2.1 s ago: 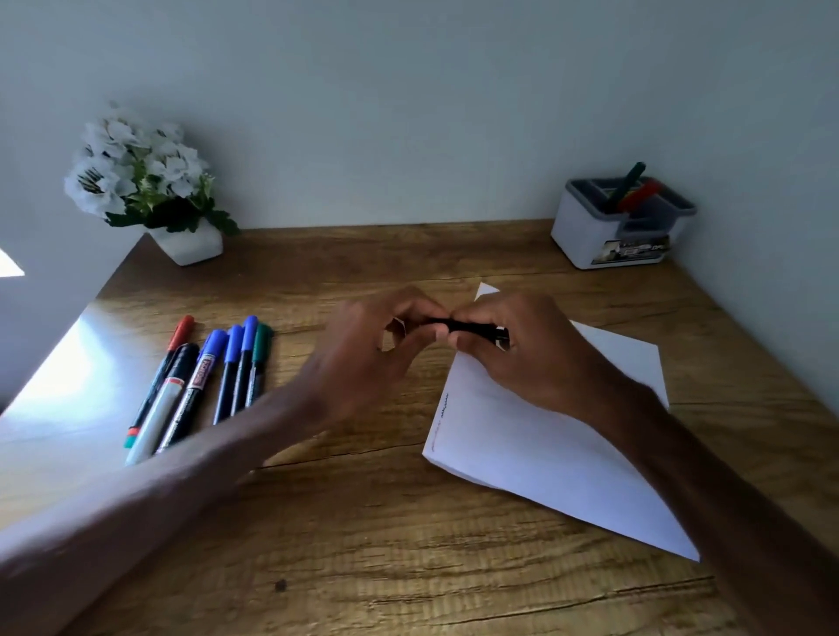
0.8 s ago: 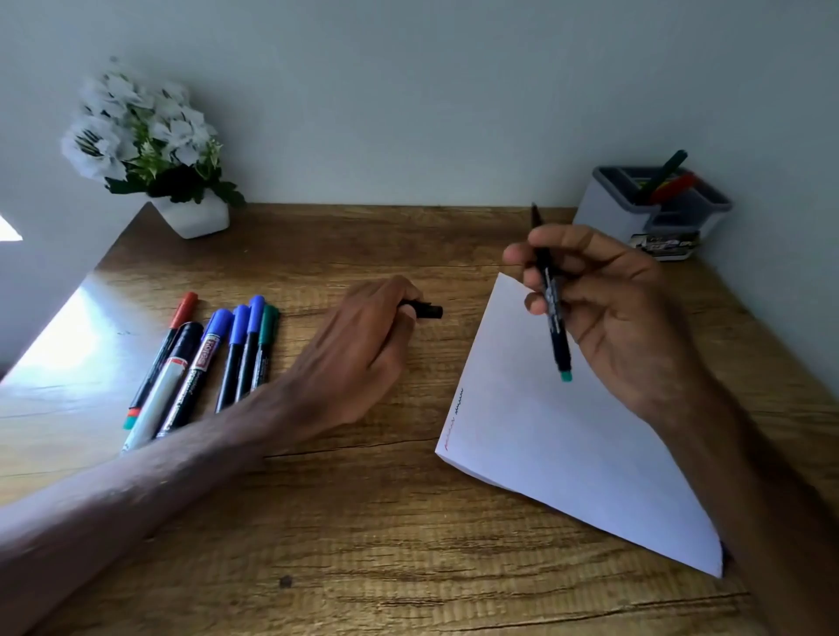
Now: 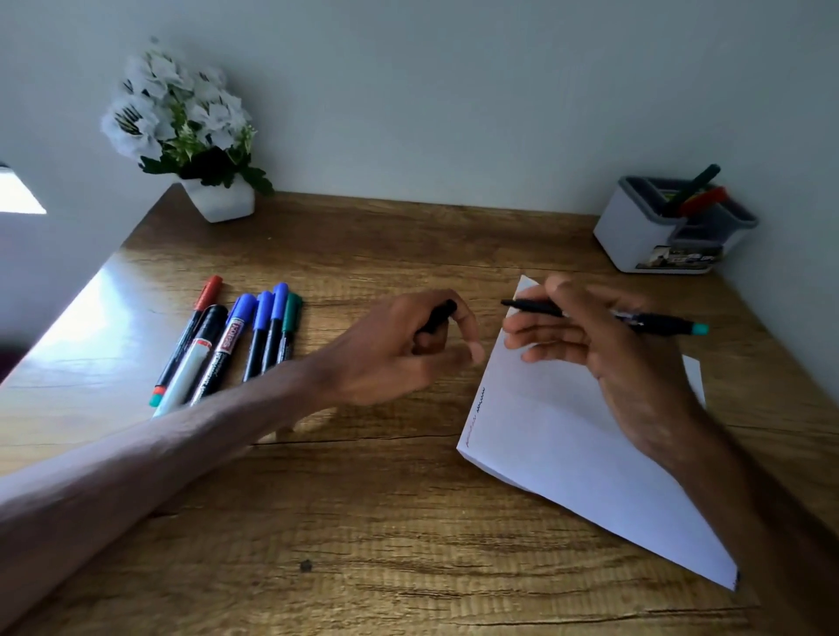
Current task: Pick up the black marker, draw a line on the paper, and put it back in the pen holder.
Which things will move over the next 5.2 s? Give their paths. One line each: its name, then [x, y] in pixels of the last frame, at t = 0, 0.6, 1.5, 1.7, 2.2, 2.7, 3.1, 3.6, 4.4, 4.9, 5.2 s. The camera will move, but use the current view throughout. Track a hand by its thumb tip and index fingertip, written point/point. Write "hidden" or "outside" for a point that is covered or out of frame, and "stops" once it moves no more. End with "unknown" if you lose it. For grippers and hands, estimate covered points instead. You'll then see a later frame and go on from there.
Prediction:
black marker: [608, 316] [572, 369] [560, 361] [559, 362] [560, 358] [562, 355] [563, 354] [574, 349] [568, 350] [573, 356] [575, 361]
black marker cap: [439, 316] [453, 351] stops
left hand: [476, 351]/[475, 339] [487, 420]/[510, 347] [487, 415]/[506, 341] [487, 417]/[506, 344] [487, 417]/[506, 340] [487, 416]/[505, 341] [487, 416]/[505, 339] [486, 418]/[504, 341] [488, 409]/[496, 336] [482, 401]/[494, 339] [485, 402]/[496, 344]
right hand: [555, 282]/[521, 294] [499, 384]/[492, 380] [481, 390]/[479, 389] [482, 387]/[480, 385] [486, 380]/[481, 378] [488, 372]/[483, 374] [488, 368]/[484, 367] [496, 357]/[493, 357] [496, 353]/[494, 344] [522, 344]/[503, 338] [521, 349]/[501, 347]

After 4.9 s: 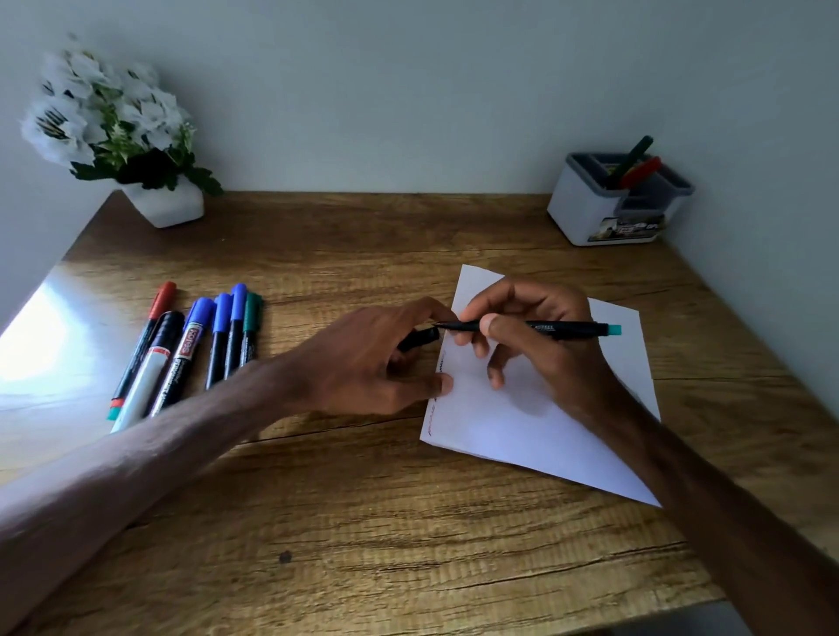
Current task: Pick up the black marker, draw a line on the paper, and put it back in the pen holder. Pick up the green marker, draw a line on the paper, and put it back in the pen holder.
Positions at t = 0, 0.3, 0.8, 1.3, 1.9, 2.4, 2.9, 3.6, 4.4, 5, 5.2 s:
black marker: [530, 328] [532, 332] [513, 308] [536, 302] [583, 254] [728, 106] [643, 140] [636, 155] [628, 173] stops
black marker cap: [418, 338] [420, 340] [407, 317] [487, 261] [574, 199] [800, 57] [667, 104] hidden hidden hidden hidden
green marker: [249, 330] [249, 330] [249, 330] [249, 330] [249, 330] [249, 330] [249, 330] [249, 330] [249, 330] [271, 355] [313, 353]
green marker cap: [252, 312] [252, 312] [252, 312] [252, 312] [252, 312] [252, 312] [252, 312] [252, 312] hidden hidden [308, 336]
left hand: [450, 381]/[457, 320] [452, 381]/[459, 324] [441, 307]/[466, 275] [488, 294]/[509, 278] [557, 251]/[537, 230] [537, 336]/[545, 306] [534, 337]/[541, 306] [536, 334]/[542, 304] [353, 265]/[367, 255] [309, 267]/[323, 261] [327, 284]/[337, 278]
right hand: [481, 321]/[463, 317] [481, 326]/[462, 325] [476, 314]/[473, 302] [502, 314]/[503, 294] [580, 278]/[583, 267] [722, 108]/[782, 52] [653, 125]/[662, 84] [641, 177]/[628, 160] [355, 385]/[331, 368] [254, 385]/[270, 383] [318, 381]/[317, 376]

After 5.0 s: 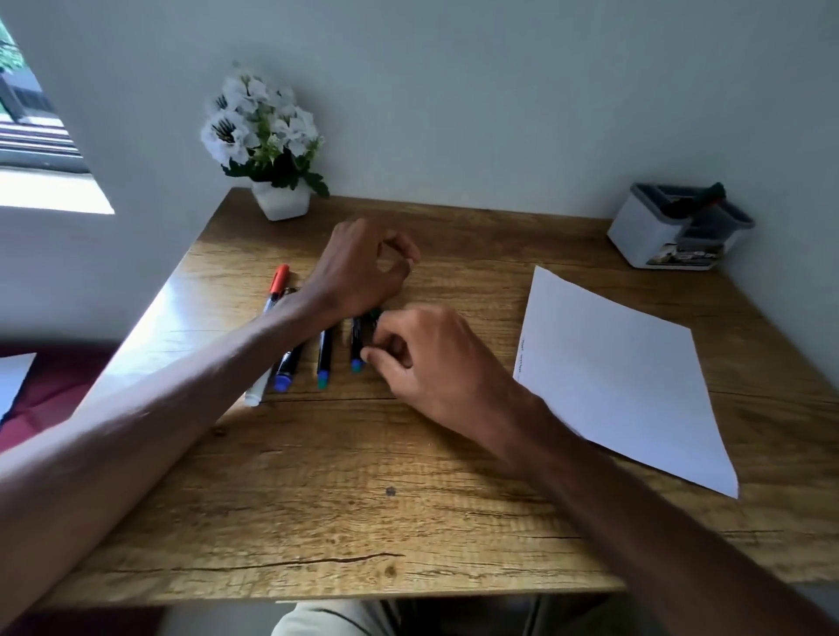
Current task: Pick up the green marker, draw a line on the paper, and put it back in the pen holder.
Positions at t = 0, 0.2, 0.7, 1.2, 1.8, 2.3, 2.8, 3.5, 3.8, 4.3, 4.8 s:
green marker: [372, 330] [405, 333] [532, 318] [553, 315] [551, 318] [597, 295] [625, 302] [598, 313] stops
green marker cap: hidden [394, 321] [497, 309] [513, 312] [505, 315] [495, 287] [500, 294] stops
left hand: [405, 261]/[417, 257] [419, 277]/[427, 273] [482, 295]/[490, 291] [525, 318]/[530, 297] [518, 320]/[518, 297] [521, 307]/[498, 307] [534, 379]/[540, 310] [532, 387]/[523, 309] unknown
right hand: [365, 351]/[376, 351] [413, 355]/[413, 350] [553, 339]/[543, 308] [530, 320]/[520, 311] [529, 318]/[525, 306] [582, 285]/[570, 258] [575, 291]/[554, 293] [542, 336]/[536, 337] stops

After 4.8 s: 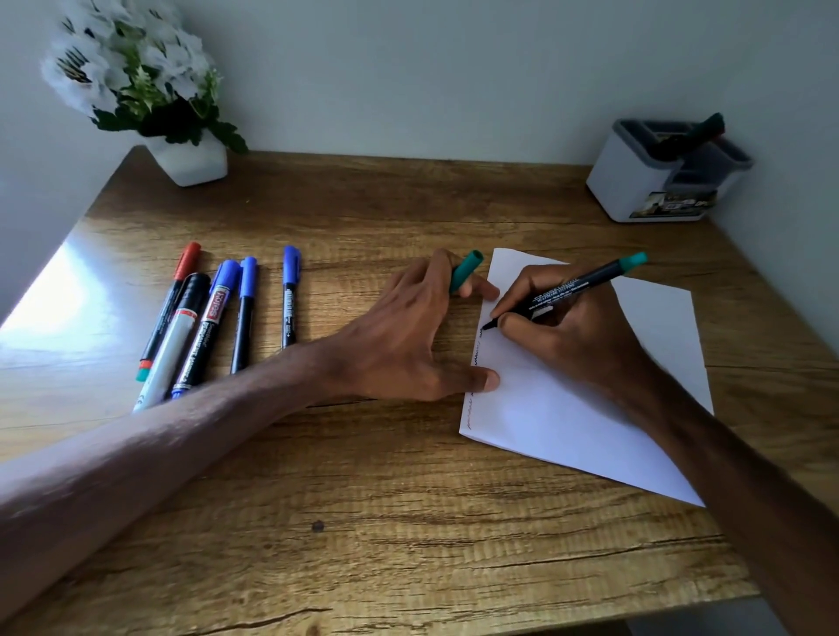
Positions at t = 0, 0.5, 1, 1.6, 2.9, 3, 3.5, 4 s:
green marker: [565, 291] [565, 287] [565, 283] [590, 272] [588, 263] [579, 259] [541, 284] [534, 237]
green marker cap: [465, 269] [465, 269] [465, 269] [464, 271] [471, 276] [475, 277] [465, 293] [469, 247]
left hand: [494, 380]/[482, 281] [495, 379]/[485, 284] [497, 378]/[485, 286] [498, 372]/[475, 291] [467, 283]/[479, 263] [472, 284]/[483, 270] [478, 296]/[472, 321] [481, 252]/[486, 250]
right hand: [498, 316]/[496, 315] [501, 311]/[497, 310] [501, 308]/[496, 306] [513, 285]/[511, 283] [517, 266]/[522, 263] [521, 265]/[517, 263] [491, 299]/[490, 280] [580, 236]/[565, 224]

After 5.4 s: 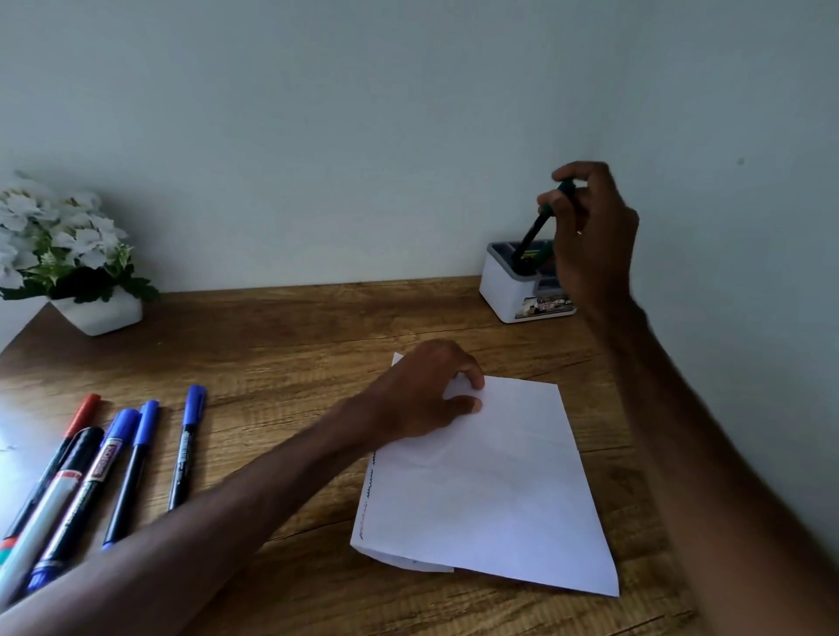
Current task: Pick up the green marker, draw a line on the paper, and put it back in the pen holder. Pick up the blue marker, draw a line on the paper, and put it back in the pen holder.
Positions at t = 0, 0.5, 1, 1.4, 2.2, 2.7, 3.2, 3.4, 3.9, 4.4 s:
green marker: [541, 220] [532, 252] hidden hidden [520, 257] stops
blue marker: [185, 449] [185, 449] [185, 449] [185, 449] [201, 459] [353, 404] [396, 402] [399, 407] [444, 363] [455, 370]
blue marker cap: [194, 405] [194, 405] [194, 405] [194, 405] [200, 429] [329, 392] [367, 394] [368, 400] [353, 378] [369, 399]
left hand: [479, 399]/[480, 384] [479, 400]/[481, 383] [477, 396]/[479, 381] [373, 355]/[385, 348] [206, 376]/[216, 368] [311, 380]/[321, 380] [370, 402]/[372, 390] [370, 406]/[366, 400] [338, 374]/[339, 389] [391, 466]/[379, 395]
right hand: [566, 192]/[564, 175] [541, 233]/[531, 232] [508, 270]/[491, 272] [397, 374]/[381, 375] [198, 470]/[195, 432] [377, 417]/[363, 403] [368, 409]/[369, 423] [372, 412]/[363, 406] [451, 354]/[427, 362] [409, 367]/[409, 365]

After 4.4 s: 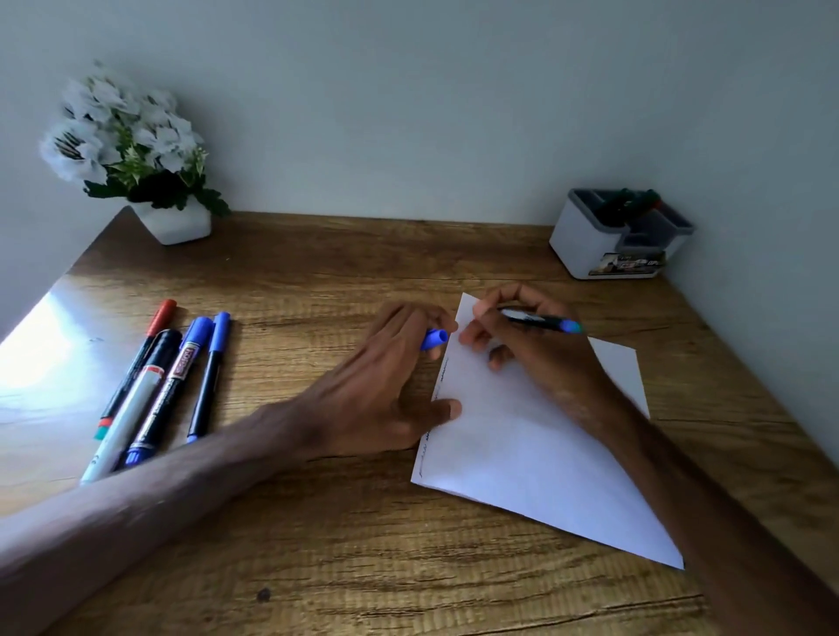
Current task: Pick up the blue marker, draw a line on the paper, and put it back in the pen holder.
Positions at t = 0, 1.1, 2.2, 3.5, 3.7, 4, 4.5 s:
blue marker: [531, 319] [516, 339] [509, 338] [511, 331] [511, 329] [546, 308] [536, 312]
blue marker cap: [435, 338] [434, 342] [436, 342] [435, 342] [434, 342] [426, 329] [420, 321]
left hand: [457, 406]/[450, 335] [466, 452]/[448, 342] [467, 449]/[447, 342] [463, 451]/[437, 354] [462, 449]/[436, 354] [456, 372]/[439, 352] [419, 332]/[422, 339]
right hand: [482, 310]/[480, 308] [468, 372]/[459, 372] [462, 369]/[452, 366] [462, 356]/[453, 353] [460, 353]/[454, 349] [489, 318]/[477, 314] [491, 315]/[478, 310]

